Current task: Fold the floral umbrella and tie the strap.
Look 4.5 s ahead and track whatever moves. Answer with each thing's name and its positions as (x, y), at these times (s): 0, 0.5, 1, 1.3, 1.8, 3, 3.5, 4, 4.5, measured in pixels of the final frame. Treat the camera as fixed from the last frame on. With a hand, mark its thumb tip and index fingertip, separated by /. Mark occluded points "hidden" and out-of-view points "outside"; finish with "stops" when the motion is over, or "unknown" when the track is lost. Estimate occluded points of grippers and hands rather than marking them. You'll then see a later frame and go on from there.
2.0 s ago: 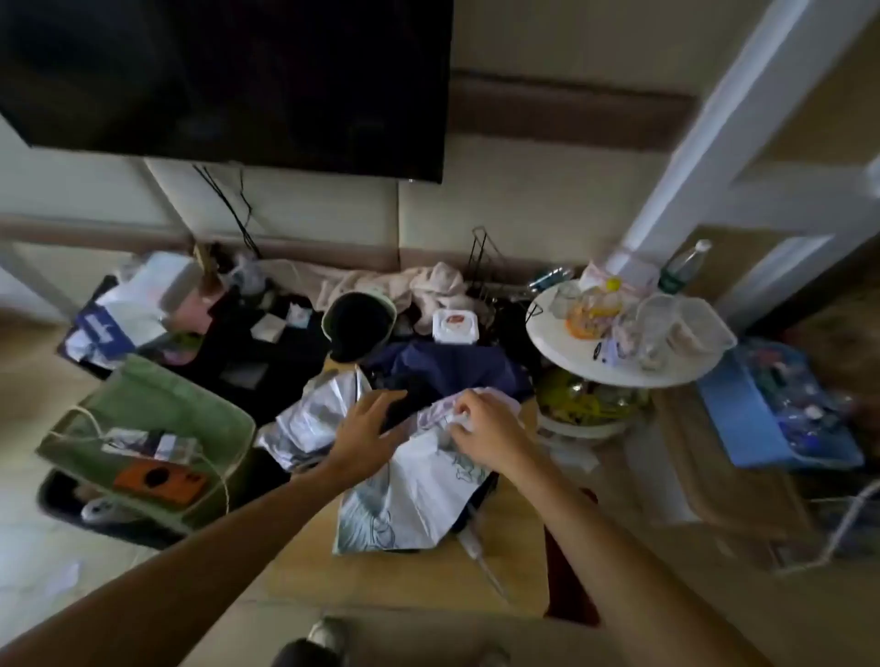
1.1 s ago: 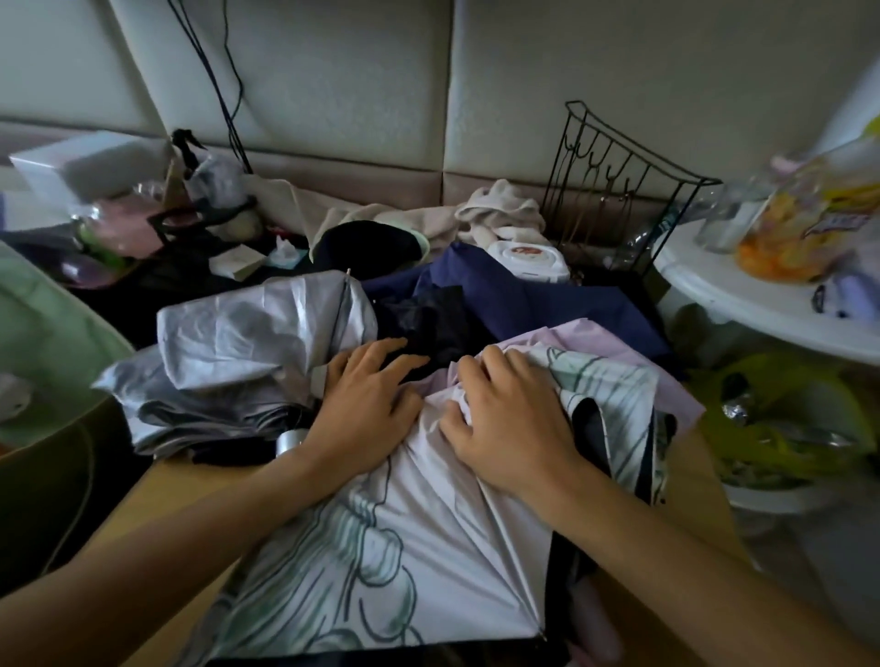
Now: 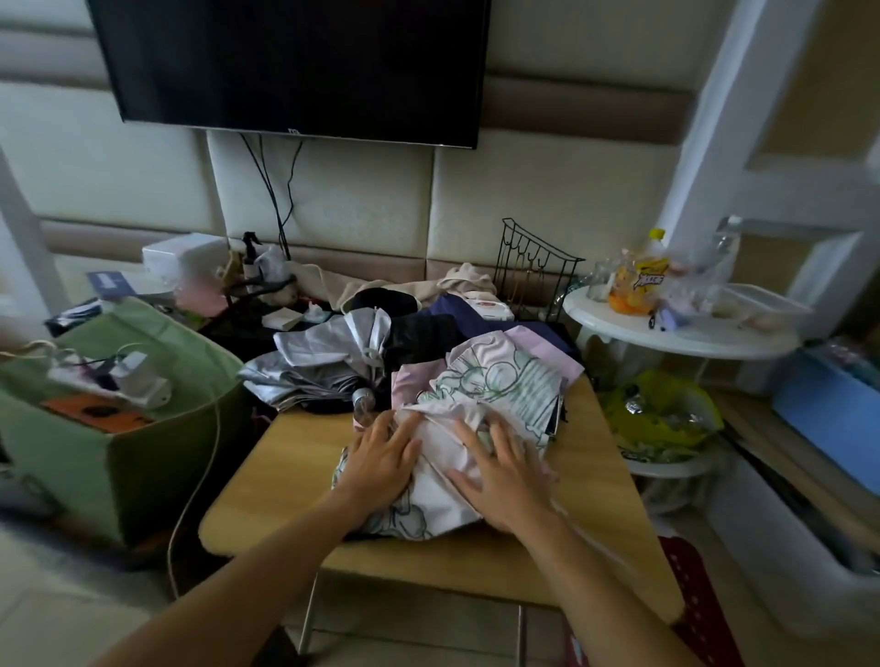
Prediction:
white and green floral umbrella: (454, 433) (451, 459) (457, 450) (427, 447) (434, 455) (445, 427) (439, 454) (435, 395) (448, 417)
pink umbrella: (523, 351) (523, 351) (523, 351) (523, 351) (511, 366) (477, 313) (472, 293) stops
left hand: (417, 437)/(417, 410) (417, 464)/(395, 432) (446, 412)/(425, 410) (415, 424)/(384, 422) (423, 430)/(405, 395) (412, 409)/(397, 405) (390, 409)/(360, 418) (374, 407)/(398, 425) (382, 379)/(421, 426)
right hand: (447, 468)/(460, 415) (446, 486)/(507, 425) (477, 465)/(491, 422) (485, 399)/(482, 424) (493, 447)/(502, 396) (525, 387)/(531, 351) (467, 463)/(488, 420) (480, 378)/(503, 348) (498, 421)/(496, 396)

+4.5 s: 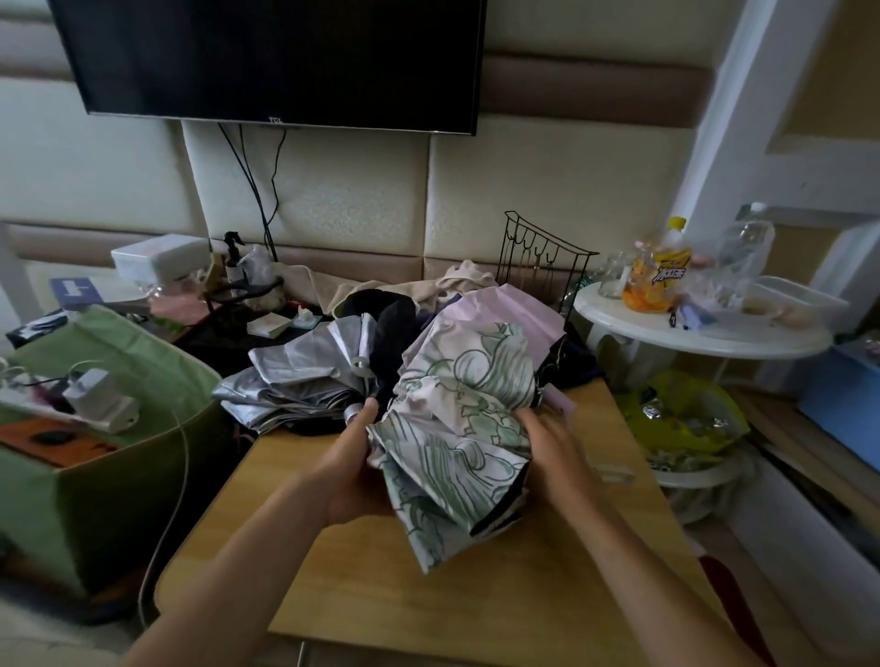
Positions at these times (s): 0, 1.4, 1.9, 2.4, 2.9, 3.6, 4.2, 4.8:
white and green floral umbrella: (454, 437) (465, 412) (470, 406) (485, 393) (463, 422) (465, 438) (469, 442) (473, 419)
left hand: (376, 397)/(423, 451) (387, 383)/(443, 422) (385, 394)/(425, 444) (397, 404)/(421, 453) (428, 374)/(439, 378) (406, 477)/(395, 486) (429, 533)/(412, 515) (435, 468)/(432, 477)
right hand: (511, 440)/(508, 411) (433, 529)/(451, 403) (488, 436)/(471, 388) (513, 387)/(518, 346) (465, 461)/(448, 411) (472, 537)/(455, 422) (505, 472)/(489, 453) (465, 488)/(473, 434)

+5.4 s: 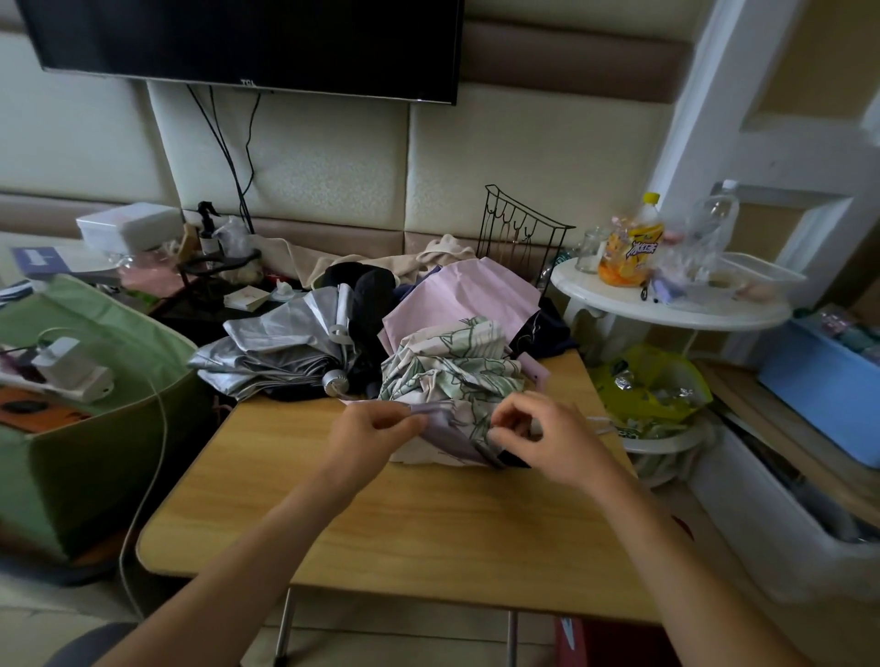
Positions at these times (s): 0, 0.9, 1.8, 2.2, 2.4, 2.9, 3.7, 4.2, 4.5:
white and green floral umbrella: (451, 388) (452, 400) (457, 424) (456, 431) (456, 428) (452, 413) stops
left hand: (427, 417)/(427, 429) (406, 458)/(405, 470) (408, 481)/(403, 497) (408, 531)/(396, 537) (406, 519)/(386, 542) (432, 519)/(435, 470) (413, 494)/(428, 450) (405, 442)/(401, 425) (414, 450)/(414, 408)
right hand: (490, 432)/(494, 428) (521, 468)/(520, 456) (527, 533)/(536, 527) (465, 509)/(468, 498) (445, 503)/(443, 464) (440, 526)/(444, 419) (458, 511)/(461, 438) (472, 445)/(484, 398) (447, 465)/(469, 426)

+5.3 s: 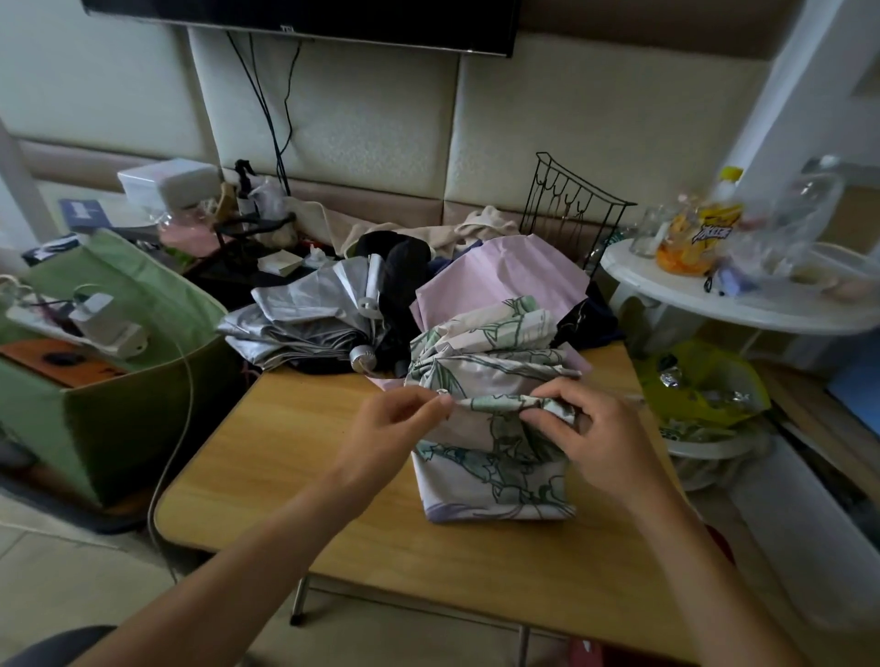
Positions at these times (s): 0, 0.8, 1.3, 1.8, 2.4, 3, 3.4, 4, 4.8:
white and green floral umbrella: (490, 402) (495, 407) (493, 408) (492, 421) (491, 422) (491, 426) (485, 430) (489, 414) (488, 416)
left hand: (450, 396)/(454, 418) (434, 398)/(436, 390) (445, 421)/(440, 409) (439, 482)/(451, 466) (442, 523)/(452, 451) (390, 484)/(440, 468) (437, 470)/(448, 443) (444, 453)/(457, 422) (459, 477)/(438, 457)
right hand: (527, 413)/(531, 406) (545, 401)/(549, 394) (563, 410)/(572, 424) (504, 469)/(497, 447) (512, 453)/(563, 409) (506, 527)/(488, 515) (567, 417)/(567, 430) (555, 399)/(558, 394) (549, 384)/(552, 396)

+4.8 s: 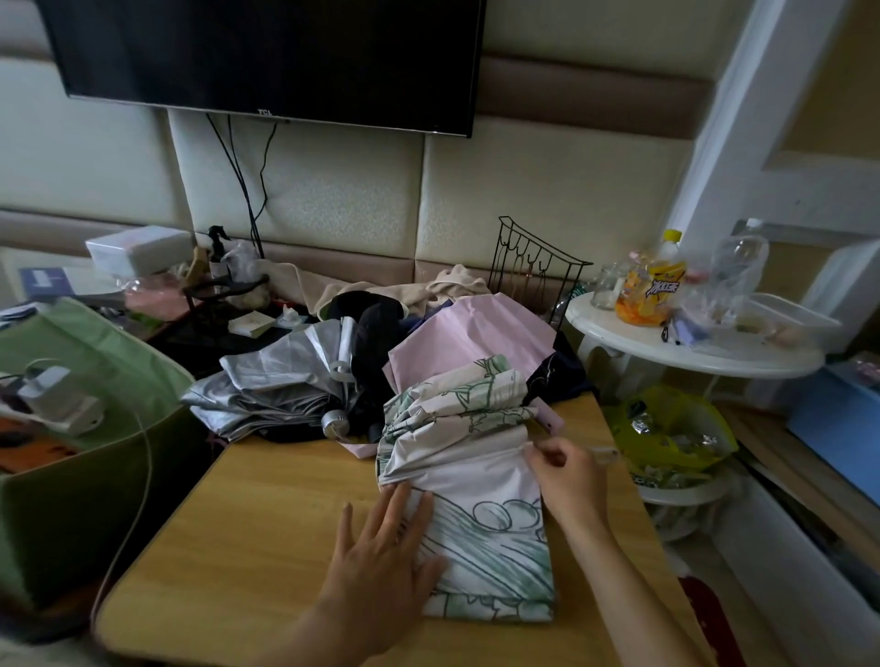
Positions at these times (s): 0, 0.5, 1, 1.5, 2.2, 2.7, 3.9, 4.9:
white and green floral umbrella: (465, 479) (462, 481) (461, 482) (462, 484) (462, 483) (465, 483) (461, 482) (466, 500)
left hand: (437, 549)/(415, 526) (442, 583)/(436, 521) (444, 587)/(447, 537) (460, 540)/(450, 487) (462, 559)/(479, 489) (463, 562)/(467, 500) (481, 555)/(472, 489) (394, 482)/(405, 479)
right hand: (523, 442)/(527, 454) (533, 415)/(524, 424) (498, 456)/(502, 451) (520, 473)/(532, 475) (520, 433)/(517, 431) (515, 452)/(514, 448) (500, 440)/(501, 436) (489, 453)/(486, 464)

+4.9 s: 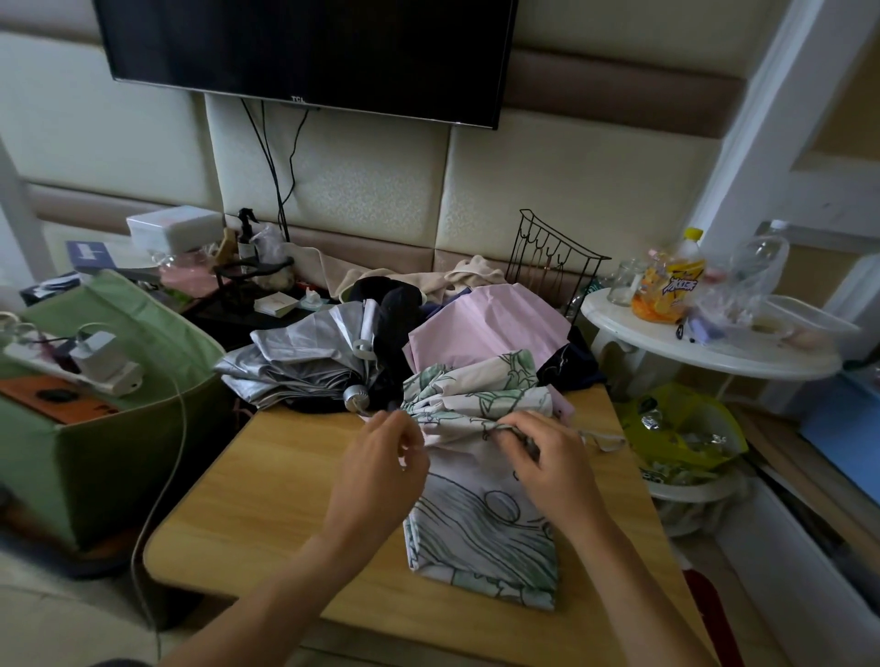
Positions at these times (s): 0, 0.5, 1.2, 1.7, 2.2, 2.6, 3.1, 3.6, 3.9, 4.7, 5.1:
left hand: (412, 450)/(422, 448) (427, 424)/(418, 422) (413, 410)/(422, 395) (408, 435)/(431, 410) (418, 392)/(423, 413) (420, 450)/(420, 467) (422, 504)/(397, 529) (406, 515)/(389, 519) (451, 509)/(462, 474) (454, 528)/(460, 471) (447, 491)/(453, 488)
right hand: (502, 430)/(499, 439) (488, 419)/(501, 414) (514, 408)/(523, 408) (505, 430)/(515, 414) (494, 448)/(513, 406) (505, 480)/(509, 481) (527, 498)/(539, 526) (513, 549)/(565, 554) (511, 521)/(532, 520) (531, 446)/(527, 441) (526, 460)/(526, 456)

